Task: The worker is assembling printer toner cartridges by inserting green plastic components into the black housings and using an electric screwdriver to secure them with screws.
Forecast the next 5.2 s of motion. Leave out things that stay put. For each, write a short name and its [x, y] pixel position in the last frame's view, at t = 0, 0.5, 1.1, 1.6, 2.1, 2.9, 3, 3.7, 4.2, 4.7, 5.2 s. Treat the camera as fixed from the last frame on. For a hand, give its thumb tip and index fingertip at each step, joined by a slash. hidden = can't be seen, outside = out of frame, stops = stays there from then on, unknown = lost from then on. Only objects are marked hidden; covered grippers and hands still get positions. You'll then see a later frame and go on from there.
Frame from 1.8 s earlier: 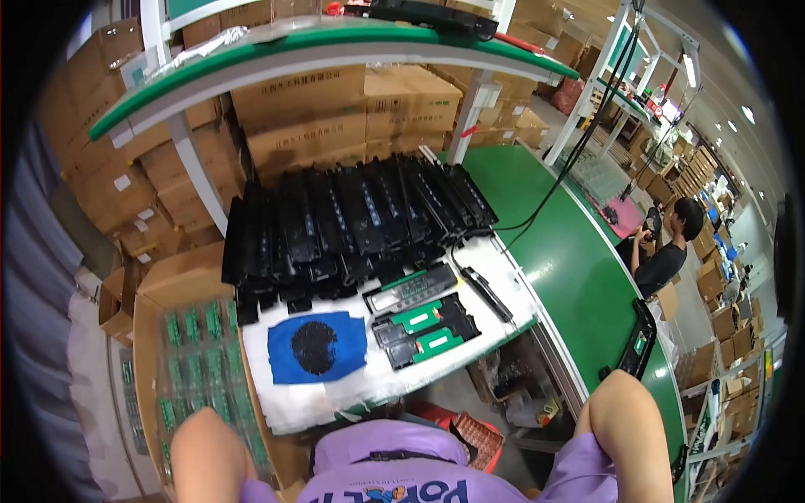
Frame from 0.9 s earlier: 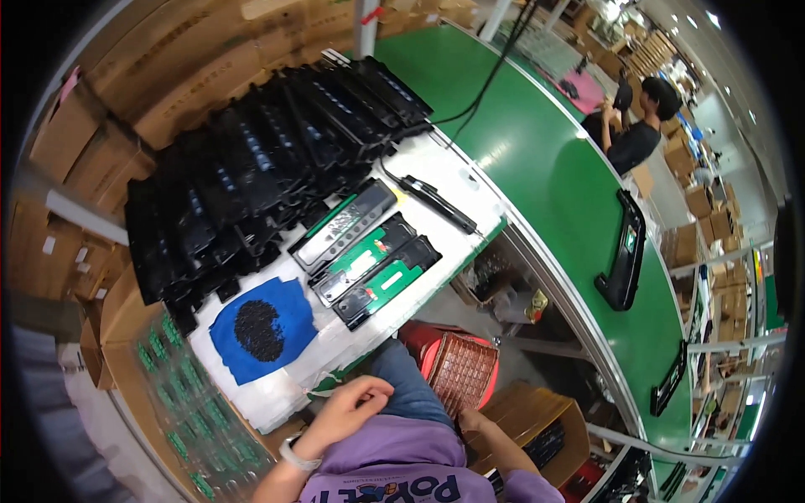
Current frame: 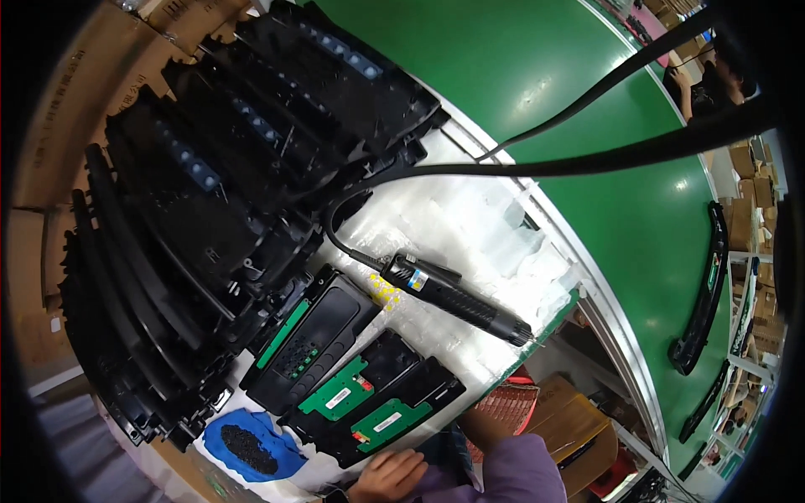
black electric screwdriver: [455, 298] [455, 298] [455, 298] [455, 298] [455, 298] [455, 298] [455, 298] [435, 272] [496, 444] outside outside
left hand: [415, 473]/[423, 463] [416, 468]/[420, 460] [423, 459]/[425, 447] [416, 449]/[415, 447] outside outside outside [238, 446]/[237, 451] [243, 458]/[245, 455] [389, 473]/[385, 471] [394, 475]/[391, 473]
right hand: [442, 404]/[441, 390] [449, 404]/[447, 391] [465, 327]/[461, 313] [430, 275]/[418, 263] [602, 475]/[593, 478] [672, 482]/[666, 490] [636, 475]/[635, 461] [455, 289]/[456, 243] [538, 442]/[496, 360] outside outside

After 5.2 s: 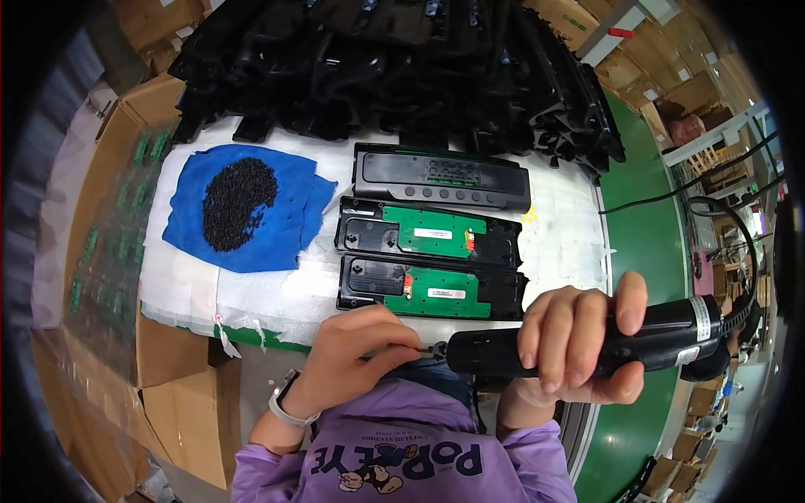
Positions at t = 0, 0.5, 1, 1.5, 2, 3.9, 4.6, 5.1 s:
black electric screwdriver: [581, 342] [519, 322] [451, 348] [462, 333] [575, 371] [583, 339] [587, 243] [583, 257]
black housing with green circuit board: [431, 290] [431, 290] [431, 290] [431, 290] [431, 290] [445, 291] [455, 285] [489, 259]
left hand: [411, 350]/[416, 341] [373, 308]/[376, 300] [361, 296]/[363, 282] [364, 295]/[366, 284] [420, 384]/[433, 372] [414, 318]/[405, 295] [411, 325]/[411, 297] [428, 286]/[429, 260]
right hand: [638, 381]/[631, 313] [554, 357]/[546, 286] [399, 379]/[423, 322] [434, 366]/[445, 299] [641, 389]/[628, 353] [538, 342]/[551, 312] [578, 262]/[598, 239] [484, 201]/[485, 163]

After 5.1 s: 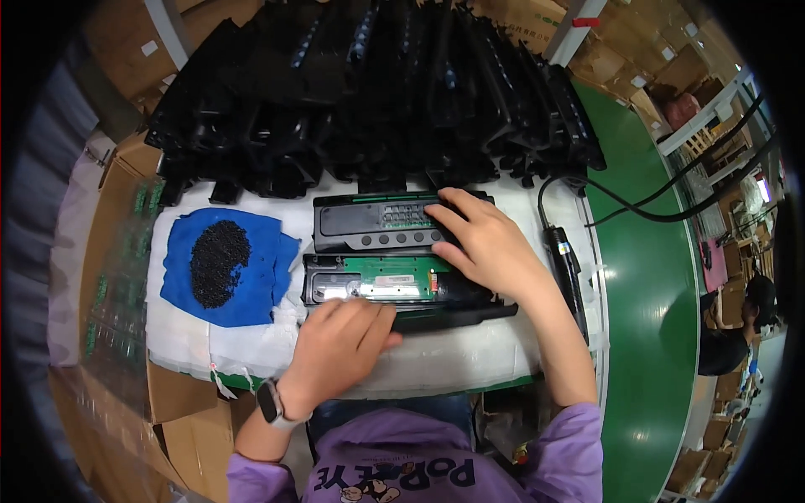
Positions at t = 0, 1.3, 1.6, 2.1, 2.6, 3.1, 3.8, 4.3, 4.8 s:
black housing with green circuit board: [421, 319] [393, 330] [383, 333] [608, 375] [645, 478] stops
black housing with green circuit board: [402, 282] [396, 306] [384, 319] [613, 387] [663, 458] stops
black housing with buttons and circuit board: [400, 223] [396, 295] [389, 309] [615, 392] [653, 454] stops
black housing with blue buttons: hidden hidden hidden hidden [139, 46] [329, 28] [342, 37] [395, 6] outside
left hand: [390, 334]/[388, 310] [421, 357]/[438, 349] [421, 352]/[429, 339] [414, 433]/[440, 422] unknown
right hand: [445, 242]/[441, 203] [456, 335]/[447, 286] [431, 351]/[411, 262] [598, 398]/[633, 343] [660, 347]/[674, 336] [375, 43]/[422, 33] [387, 41]/[395, 39] [428, 1]/outside [420, 6]/[424, 2]

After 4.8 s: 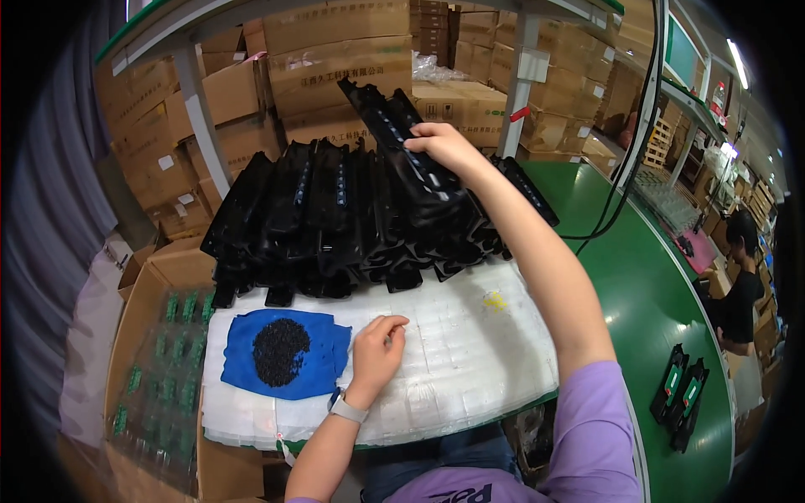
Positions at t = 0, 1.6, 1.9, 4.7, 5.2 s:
black housing with blue buttons: [400, 145] [424, 311] [437, 307] stops
black housing with blue buttons: [405, 153] [438, 347] stops
black housing with blue buttons: [410, 163] [451, 389] stops
left hand: [401, 330]/[405, 322] [412, 388]/[404, 362] outside/[181, 484] unknown
right hand: [411, 147]/[411, 141] [450, 295]/[439, 283] [623, 285]/[630, 133] unknown

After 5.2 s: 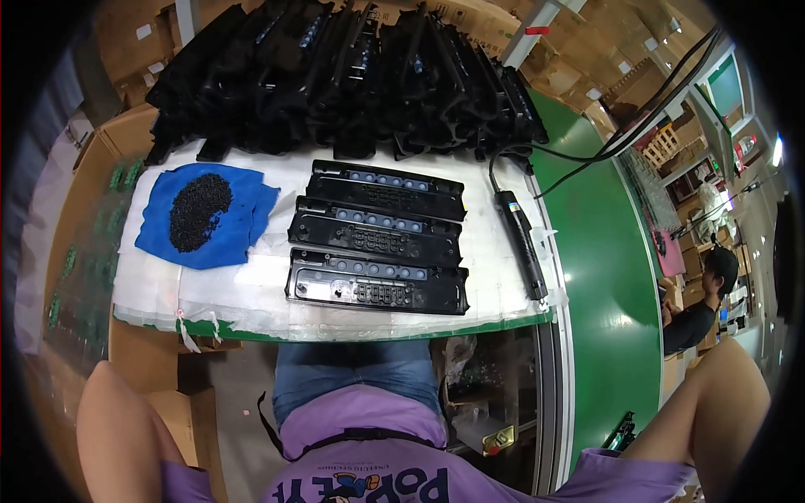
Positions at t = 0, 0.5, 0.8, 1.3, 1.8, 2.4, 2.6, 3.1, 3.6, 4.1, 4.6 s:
black housing with blue buttons: [292, 50] [292, 50] [292, 50] [292, 50] [283, 29] [290, 41] [301, 32] [291, 9] [267, 20] [394, 309] [380, 326]

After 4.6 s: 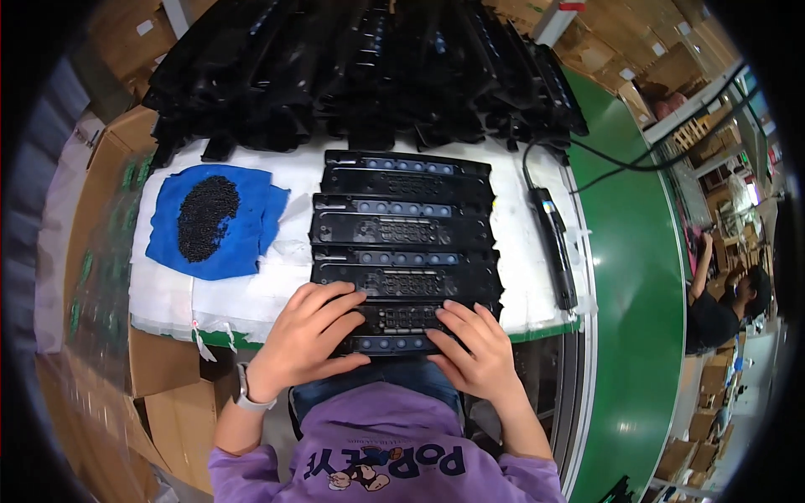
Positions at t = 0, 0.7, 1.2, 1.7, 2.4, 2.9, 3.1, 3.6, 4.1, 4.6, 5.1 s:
green circuit board: hidden [61, 338] [63, 324] [71, 299] [83, 270] [59, 239] [132, 315] [470, 320] [406, 239] [402, 233] [390, 239]
green circuit board: hidden hidden hidden hidden [88, 272] [65, 239] [147, 295] [310, 304] [308, 248] [319, 248] [320, 246]
left hand: [362, 359]/[359, 323] [111, 324]/[91, 324] [75, 321]/[69, 325] [76, 310]/[72, 316] [92, 272]/[82, 275] [75, 247]/[74, 245] [168, 319]/[159, 283] [322, 319]/[328, 307] [304, 248]/[311, 237] [318, 249]/[325, 242] [318, 246]/[325, 241]
right hand: [436, 356]/[435, 335] [307, 391]/[291, 384] [212, 371]/[183, 349] [217, 339]/[191, 309] [206, 334]/[189, 310] [184, 350]/[167, 311] [193, 372]/[193, 306] [464, 325]/[466, 313] [420, 291]/[407, 265] [416, 287]/[403, 271] [408, 294]/[412, 259]

